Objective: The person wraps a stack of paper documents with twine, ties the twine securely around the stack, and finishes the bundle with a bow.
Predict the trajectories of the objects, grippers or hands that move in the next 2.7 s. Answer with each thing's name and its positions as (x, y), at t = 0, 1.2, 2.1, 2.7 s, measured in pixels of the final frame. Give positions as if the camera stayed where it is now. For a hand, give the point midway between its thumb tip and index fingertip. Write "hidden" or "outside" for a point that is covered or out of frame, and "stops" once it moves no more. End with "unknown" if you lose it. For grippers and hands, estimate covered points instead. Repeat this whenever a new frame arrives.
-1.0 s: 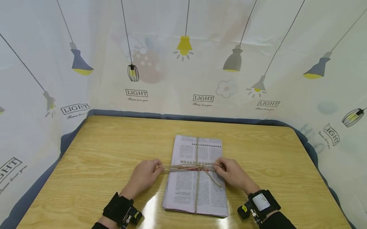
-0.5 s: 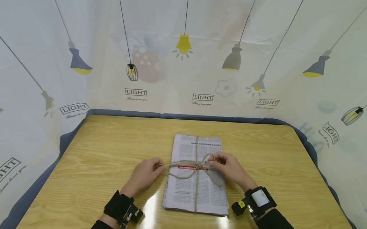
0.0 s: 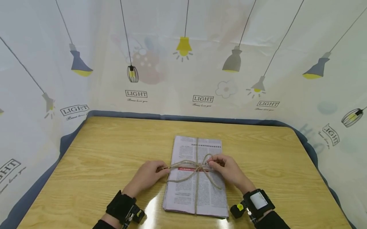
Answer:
left hand: (170, 169) (169, 161) (163, 157) (161, 154)
right hand: (208, 160) (213, 154) (212, 157) (215, 156)

